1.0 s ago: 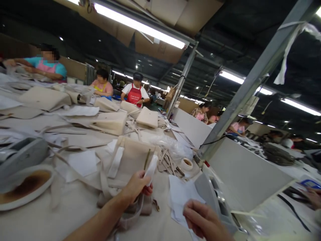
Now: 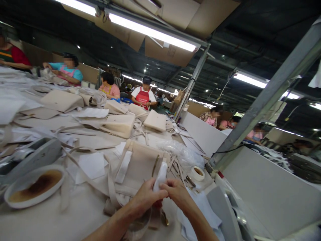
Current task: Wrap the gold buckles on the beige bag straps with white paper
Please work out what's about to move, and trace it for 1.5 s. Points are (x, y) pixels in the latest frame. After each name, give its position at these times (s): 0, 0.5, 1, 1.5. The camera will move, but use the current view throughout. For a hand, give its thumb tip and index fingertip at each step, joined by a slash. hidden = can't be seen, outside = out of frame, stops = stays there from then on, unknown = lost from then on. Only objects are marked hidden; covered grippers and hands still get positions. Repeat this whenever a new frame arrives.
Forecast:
left hand: (170, 191)/(165, 190) (162, 177)/(161, 188) (161, 178)/(164, 185) (161, 180)/(164, 181)
right hand: (162, 186)/(164, 193) (163, 188)/(164, 194) (159, 187)/(160, 182) (159, 186)/(157, 186)

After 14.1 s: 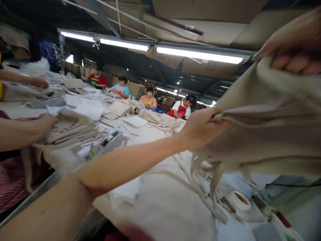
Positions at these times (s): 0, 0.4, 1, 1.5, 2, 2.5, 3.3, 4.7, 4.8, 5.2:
beige bag with gold buckles: (266, 124) (172, 163) (169, 163) (168, 160) stops
white paper sheet: hidden hidden hidden hidden (135, 161) (135, 168) (150, 168) (181, 163) (177, 164) (176, 165)
small stack of white paper: (126, 189) (123, 186) (120, 181) (130, 170) (135, 163) (136, 157) stops
left hand: (224, 121)/(226, 126) (163, 151)/(165, 152) (134, 204)/(141, 181) (147, 167)/(147, 162) (140, 152)/(143, 150) (136, 150)/(140, 148) (147, 145)/(149, 147) (156, 140)/(157, 146) (159, 141)/(161, 148) (174, 158)/(176, 159)

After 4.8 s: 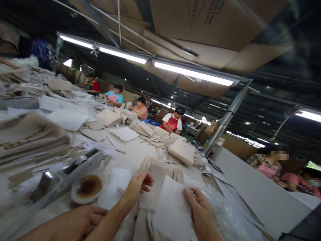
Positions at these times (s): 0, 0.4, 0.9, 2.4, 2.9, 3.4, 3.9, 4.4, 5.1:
white paper sheet: (174, 210) (172, 211) outside outside outside (166, 225) (160, 192) (151, 181) (151, 183)
left hand: (150, 170)/(152, 179) (170, 201)/(171, 201) (172, 226)/(172, 217) outside outside (146, 181)/(145, 184) (149, 184)/(143, 183) (150, 184)/(144, 184) (153, 176)/(151, 177)
right hand: (186, 186)/(188, 192) (181, 194)/(184, 188) outside/(194, 239) outside unknown

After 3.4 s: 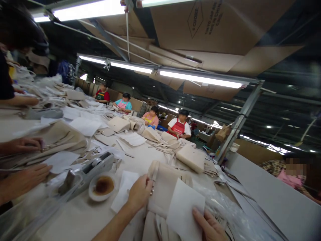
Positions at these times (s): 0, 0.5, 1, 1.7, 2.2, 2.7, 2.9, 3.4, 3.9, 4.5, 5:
white paper sheet: (173, 227) (167, 196) (159, 185) (158, 186) (158, 188) (156, 186) (156, 187) (155, 185) (152, 186) stops
left hand: (153, 183)/(153, 187) (156, 187)/(150, 186) (157, 187)/(152, 187) (160, 179)/(158, 181) (158, 182)/(158, 182) (157, 181)/(157, 179) (157, 180)/(156, 178) (156, 181)/(155, 177) (159, 181)/(155, 177) (158, 177)/(155, 179) (156, 180)/(155, 177)

